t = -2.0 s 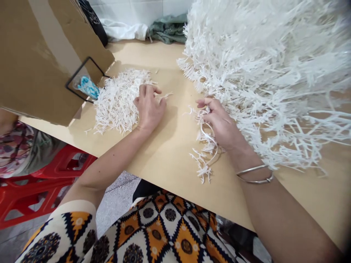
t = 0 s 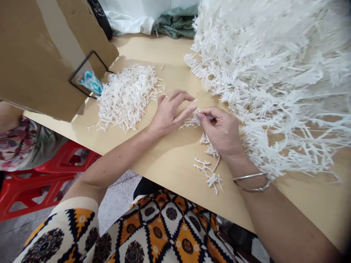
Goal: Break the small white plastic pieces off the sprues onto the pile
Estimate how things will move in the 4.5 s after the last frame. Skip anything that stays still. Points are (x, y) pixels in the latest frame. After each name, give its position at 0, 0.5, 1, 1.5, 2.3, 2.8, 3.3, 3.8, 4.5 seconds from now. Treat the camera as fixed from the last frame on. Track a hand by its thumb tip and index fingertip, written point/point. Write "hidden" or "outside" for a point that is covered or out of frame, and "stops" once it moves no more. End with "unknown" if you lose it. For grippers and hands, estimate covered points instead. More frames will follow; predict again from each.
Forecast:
left hand: (194, 104)/(190, 101) (199, 113)/(192, 113) (177, 96)/(176, 86) (191, 113)/(189, 114) (189, 104)/(188, 102) (174, 97)/(173, 101) (194, 108)/(192, 103) (172, 98)/(173, 100) (195, 110)/(192, 113)
right hand: (199, 115)/(196, 116) (197, 117)/(197, 115) (197, 116)/(200, 111) (196, 116)/(196, 116) (198, 114)/(198, 117) (194, 118)/(194, 121) (204, 111)/(204, 113) (194, 118)/(195, 121) (196, 117)/(202, 106)

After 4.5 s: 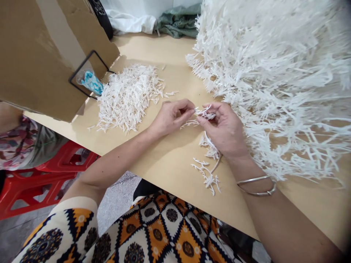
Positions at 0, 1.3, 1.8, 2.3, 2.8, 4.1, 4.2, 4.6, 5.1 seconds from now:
white plastic branched sprue: (208, 146) (217, 138) (212, 143) (210, 150) (211, 147) (206, 146) stops
left hand: (197, 112)/(193, 115) (188, 101)/(183, 104) (196, 112)/(193, 109) (192, 118)/(189, 123) (174, 91)/(165, 84) (200, 106)/(189, 115) (202, 108)/(189, 116) (190, 109)/(189, 113) (172, 93)/(171, 87)
right hand: (197, 118)/(204, 108) (221, 107)/(228, 102) (206, 117)/(209, 105) (197, 121)/(199, 116) (201, 121)/(203, 108) (201, 121)/(197, 110) (201, 122)/(196, 111) (198, 117)/(198, 114) (198, 119)/(200, 113)

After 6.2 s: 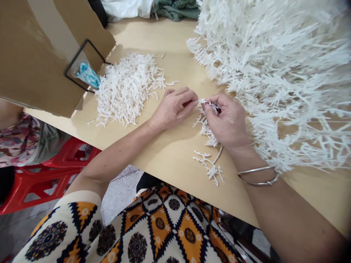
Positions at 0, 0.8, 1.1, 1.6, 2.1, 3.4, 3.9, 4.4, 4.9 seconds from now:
white plastic branched sprue: (208, 136) (215, 129) (211, 134) (208, 133) (208, 135) (214, 141) (213, 139) (220, 140) (227, 142)
left hand: (198, 102)/(195, 107) (173, 82)/(169, 76) (194, 91)/(188, 81) (199, 93)/(192, 100) (207, 102)/(197, 106) (204, 108)/(200, 111) (203, 99)/(196, 104) (205, 108)/(199, 112) (201, 111)/(202, 114)
right hand: (203, 105)/(204, 105) (212, 103)/(216, 89) (207, 103)/(216, 85) (206, 101)/(209, 91) (201, 104)/(206, 103) (221, 95)/(219, 85) (203, 108)/(206, 102) (228, 97)/(223, 95) (229, 93)/(222, 89)

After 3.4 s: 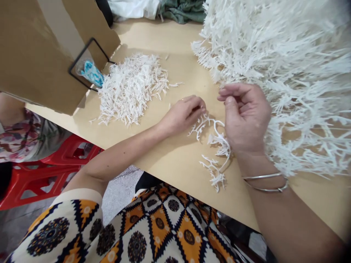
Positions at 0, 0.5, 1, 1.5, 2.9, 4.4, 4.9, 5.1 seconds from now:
white plastic branched sprue: (216, 143) (215, 141) (222, 143) (228, 145) (229, 123) (205, 126) stops
left hand: (207, 110)/(202, 113) (206, 101)/(199, 106) (208, 111)/(202, 114) (204, 114)/(204, 116) (209, 124)/(207, 113) (200, 99)/(195, 105) (183, 81)/(177, 91) (178, 82)/(167, 72)
right hand: (225, 98)/(223, 89) (206, 111)/(209, 105) (231, 101)/(226, 98) (232, 96)/(226, 93) (232, 132)/(232, 137) (203, 124)/(199, 119) (206, 124)/(203, 120) (209, 122)/(208, 117)

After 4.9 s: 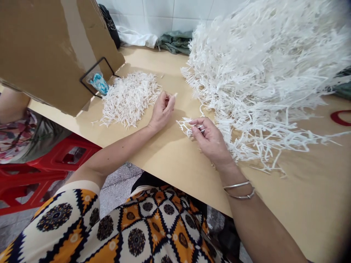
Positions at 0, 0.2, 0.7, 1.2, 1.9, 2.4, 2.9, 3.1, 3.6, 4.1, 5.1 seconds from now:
white plastic branched sprue: (190, 129) (191, 127) (193, 127) (188, 127) (195, 128) (197, 128) (195, 126) (196, 124) (192, 121) (200, 119) (199, 131)
left hand: (174, 94)/(170, 101) (171, 95)/(162, 87) (190, 108)/(185, 113) (172, 94)/(169, 104) (164, 92)/(160, 84) (177, 101)/(179, 99) (184, 105)/(181, 109) (183, 102)/(180, 106) (185, 104)/(181, 107) (174, 92)/(172, 98) (188, 130)/(188, 128)
right hand: (192, 128)/(190, 124) (194, 126)/(193, 122) (194, 125)/(193, 123) (187, 131)/(187, 130) (202, 143)/(198, 141) (201, 137)/(201, 131) (206, 148)/(206, 145) (212, 149)/(211, 147) (194, 127)/(195, 129) (223, 141)/(222, 145) (204, 126)/(203, 123)

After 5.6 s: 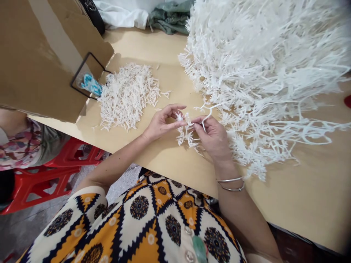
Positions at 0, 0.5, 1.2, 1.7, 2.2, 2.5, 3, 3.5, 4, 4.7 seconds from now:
white plastic branched sprue: (190, 129) (191, 131) (184, 135) (190, 138) stops
left hand: (186, 125)/(185, 109) (185, 121)/(181, 121) (185, 123)/(188, 123) (185, 121)/(182, 122) (166, 103)/(163, 105) (170, 109)/(165, 97) (187, 124)/(183, 124) (163, 98)/(151, 99) (177, 113)/(178, 111) (185, 127)/(194, 122)
right hand: (193, 125)/(193, 123) (198, 124)/(213, 110) (183, 131)/(188, 120) (188, 129)/(189, 128) (187, 131)/(187, 132) (187, 130)/(188, 130) (189, 128)/(191, 129) (189, 130)/(191, 130) (191, 127)/(194, 123) (191, 128)/(195, 125)

